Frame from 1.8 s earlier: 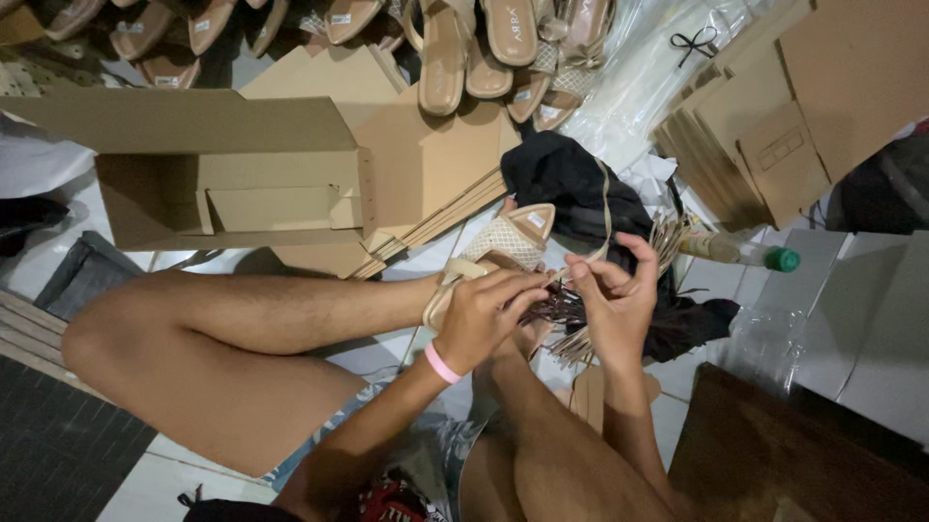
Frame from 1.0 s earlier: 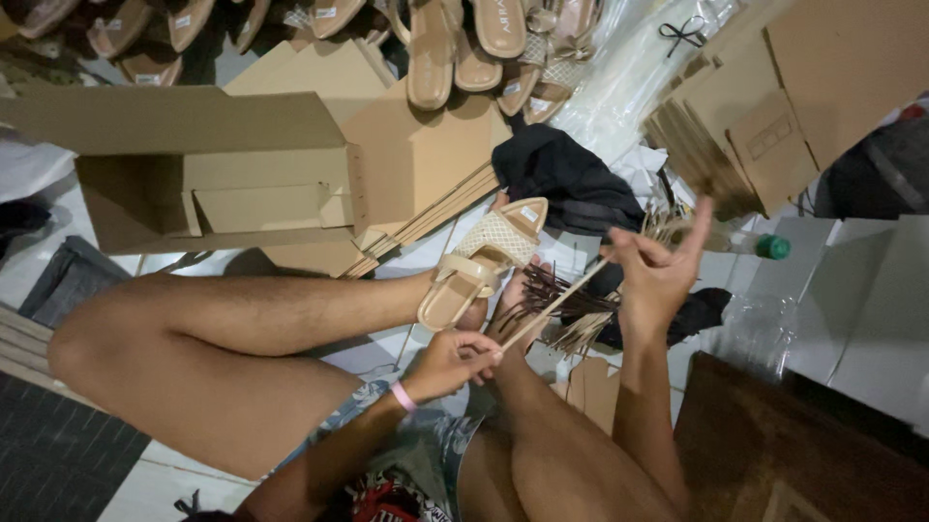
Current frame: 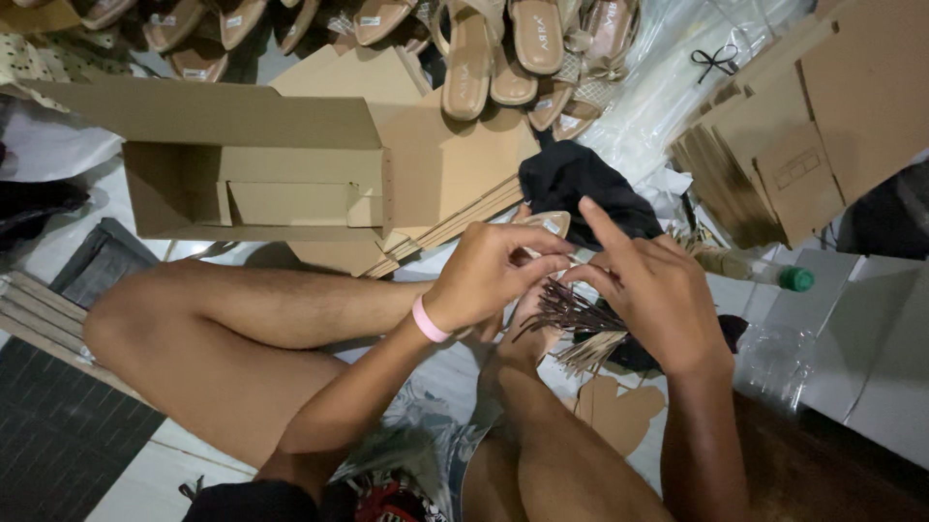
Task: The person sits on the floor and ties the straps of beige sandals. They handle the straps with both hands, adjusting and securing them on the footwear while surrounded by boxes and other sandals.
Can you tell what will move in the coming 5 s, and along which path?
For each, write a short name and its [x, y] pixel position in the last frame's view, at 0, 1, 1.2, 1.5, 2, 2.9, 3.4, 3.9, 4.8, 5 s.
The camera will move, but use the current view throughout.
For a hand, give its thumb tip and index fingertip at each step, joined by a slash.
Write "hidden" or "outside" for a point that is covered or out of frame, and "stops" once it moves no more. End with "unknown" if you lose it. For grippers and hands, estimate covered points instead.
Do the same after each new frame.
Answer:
beige woven sandal: [540, 228] [540, 228] [540, 228] [505, 276] [502, 282] [495, 264] [495, 271] stops
thin beige strap: [575, 261] [547, 197] [566, 196] [579, 187] [587, 192] [631, 261] [610, 236] [604, 234] [585, 229] [578, 227]
left hand: [558, 263]/[566, 248] [530, 264]/[528, 213] [535, 269]/[528, 222] [534, 306]/[531, 278] [550, 308]/[526, 272] [529, 290]/[531, 289] [531, 295]/[534, 292] [526, 302]/[533, 298] [534, 302]/[542, 301] [532, 302]/[542, 303]
right hand: [576, 274]/[586, 200] [557, 259]/[543, 249] [548, 261]/[544, 251] [557, 252]/[552, 238] [556, 256]/[555, 251] [560, 280]/[568, 267] [548, 281]/[557, 268] [547, 285]/[555, 275] [562, 294]/[559, 284] [558, 295]/[561, 288]

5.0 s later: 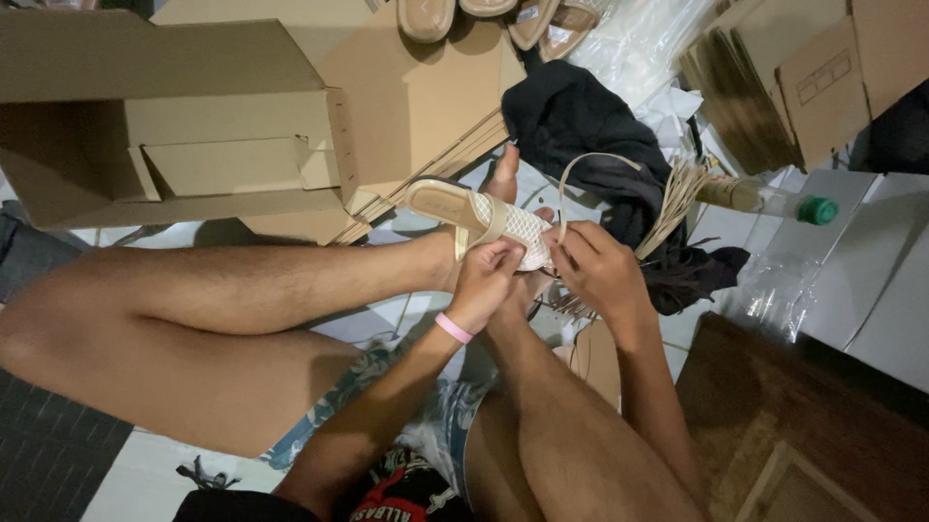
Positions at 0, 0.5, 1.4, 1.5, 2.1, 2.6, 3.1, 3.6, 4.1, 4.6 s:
beige woven sandal: [488, 219] [490, 215] [487, 215] [487, 217] [488, 226] [494, 228] [495, 227] [479, 241] [474, 244] [472, 245]
thin beige strap: [572, 165] [524, 165] [531, 187] stops
left hand: [523, 249]/[533, 250] [528, 250]/[529, 246] [518, 254]/[525, 254] [511, 255]/[519, 258] [514, 271]/[519, 264] [530, 273]/[528, 264] [529, 267]/[527, 266] [508, 274]/[513, 272] [508, 271]/[513, 265] [514, 267]/[519, 261]
right hand: [552, 243]/[555, 236] [557, 250]/[554, 229] [542, 255]/[549, 243] [540, 258]/[546, 250] [535, 264]/[541, 258] [544, 265]/[548, 256] [542, 270]/[548, 260] [530, 266]/[536, 258] [526, 265]/[538, 258] [529, 265]/[528, 253]

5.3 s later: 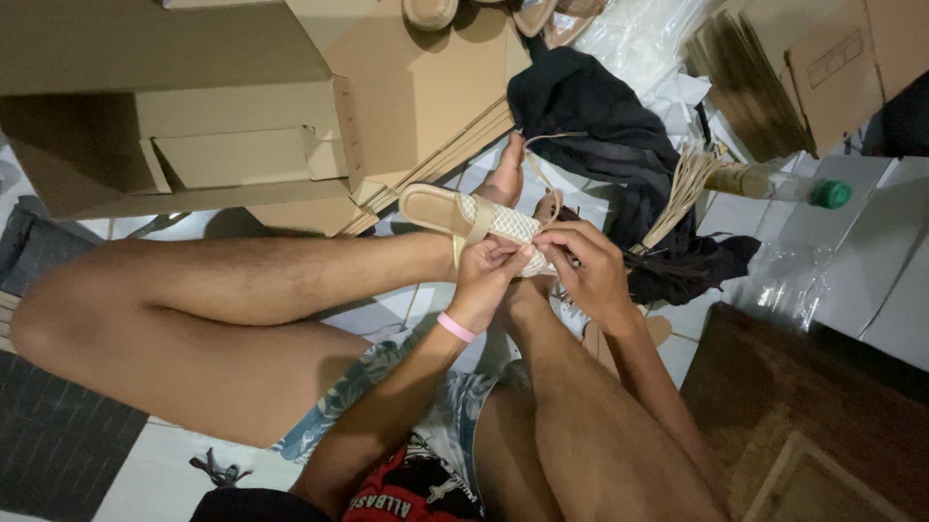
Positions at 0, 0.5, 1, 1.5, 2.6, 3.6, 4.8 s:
beige woven sandal: [480, 219] [482, 220] [482, 214] [486, 214] [489, 218] [493, 213] [499, 202]
thin beige strap: [541, 175] [541, 180] [536, 179] [540, 171] [553, 181] [556, 177] [543, 147]
left hand: [531, 248]/[529, 245] [527, 252]/[532, 245] [529, 252]/[531, 246] [531, 249]/[529, 245] [530, 253]/[538, 243] [537, 251]/[539, 238] [537, 249]/[549, 242]
right hand: [545, 248]/[540, 236] [546, 252]/[541, 242] [547, 256]/[542, 241] [541, 247]/[548, 229] [547, 256]/[540, 248] [548, 253]/[546, 237] [572, 248]/[546, 243]

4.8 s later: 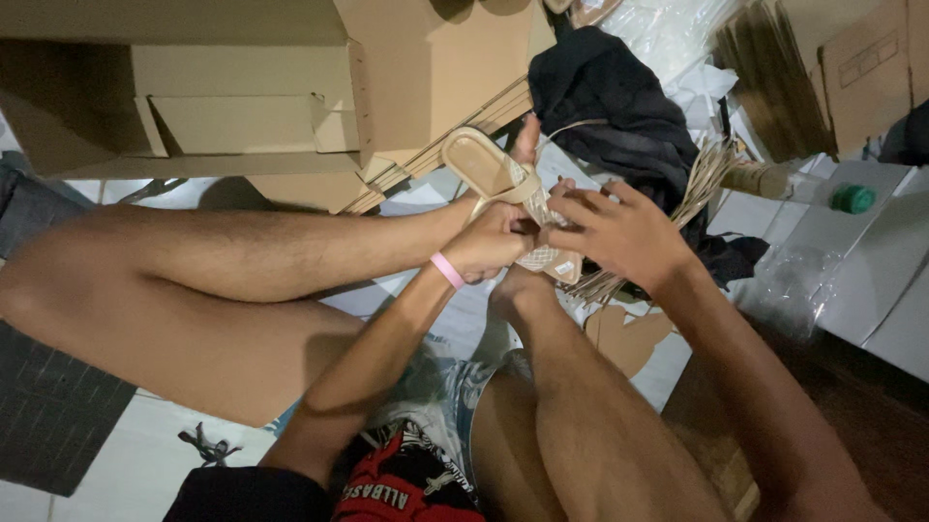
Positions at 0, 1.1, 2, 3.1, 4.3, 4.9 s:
thin beige strap: [559, 133] [567, 138] [564, 136] [566, 133] [572, 124] [575, 121]
left hand: [544, 238]/[556, 233] [555, 232]/[559, 223] [572, 218]/[573, 220] [560, 215]/[562, 211] [562, 214]/[564, 208] [570, 215]/[567, 211]
right hand: [581, 239]/[555, 234] [565, 232]/[576, 220] [581, 225]/[586, 208] [571, 224]/[583, 218] [571, 217]/[588, 204] [585, 206]/[585, 193]

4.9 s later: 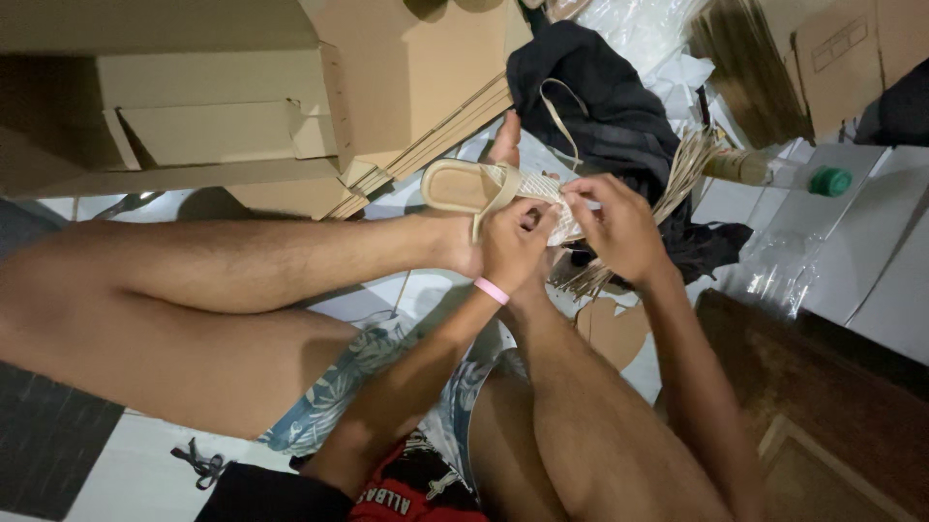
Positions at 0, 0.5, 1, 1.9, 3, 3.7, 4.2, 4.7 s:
beige woven sandal: [504, 190] [506, 188] [515, 185] [518, 181] [517, 189] [505, 187] [525, 188] [483, 209]
thin beige strap: [556, 116] [550, 120] [546, 121] [564, 125] [579, 140] [558, 132] [546, 123] [536, 101]
left hand: [556, 210]/[553, 206] [557, 218]/[554, 211] [561, 226]/[558, 217] [558, 221]/[554, 212] [537, 212]/[539, 208] [518, 216]/[515, 215] [500, 208]/[519, 132] [442, 221]/[458, 183]
right hand: [570, 200]/[570, 187] [574, 207]/[570, 198] [582, 228]/[578, 200] [580, 209]/[573, 199] [569, 218]/[603, 186] [564, 203]/[589, 171] [561, 176]/[566, 149] [508, 189]/[502, 169]

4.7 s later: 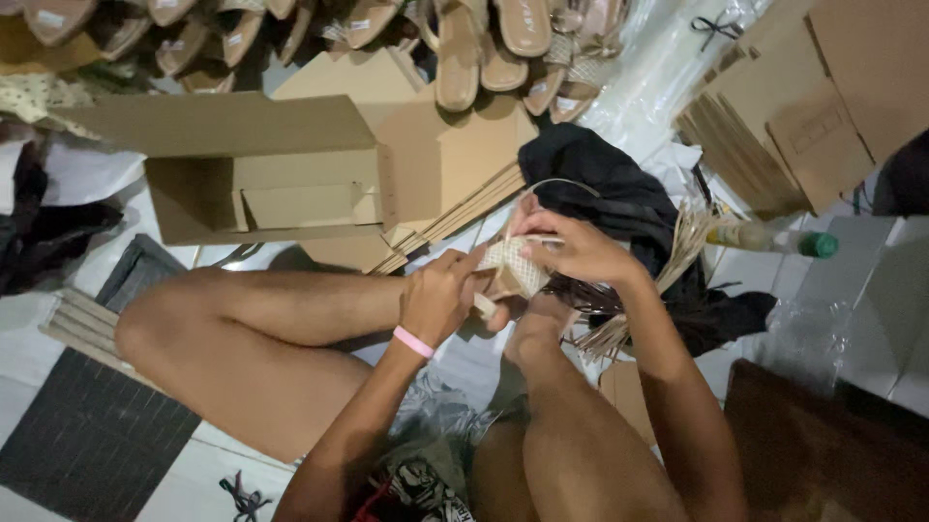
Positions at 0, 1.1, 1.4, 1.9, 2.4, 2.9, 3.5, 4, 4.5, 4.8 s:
beige woven sandal: [505, 270] [425, 202] [425, 202] [435, 195] [425, 180] [456, 207] [452, 219] [459, 209] [429, 178] [443, 179]
thin beige strap: [549, 183] [380, 129] [380, 122] [406, 139] [468, 148] [535, 194] [480, 168] [518, 127] [494, 187] [503, 183]
left hand: [469, 279]/[483, 248] [418, 218]/[396, 179] [417, 199]/[398, 189] [418, 205]/[406, 182] [419, 190]/[417, 171] [435, 193]/[436, 176] [435, 189]/[432, 185] [445, 195]/[437, 156] [409, 182]/[391, 152] [435, 179]/[414, 154]
right hand: [527, 253]/[522, 238] [412, 150]/[432, 130] [398, 168]/[405, 152] [408, 99]/[403, 99] [494, 142]/[507, 136] [524, 189]/[536, 187] [477, 160]/[488, 164] [538, 122]/[538, 122] [548, 205]/[537, 192] [567, 219]/[554, 217]

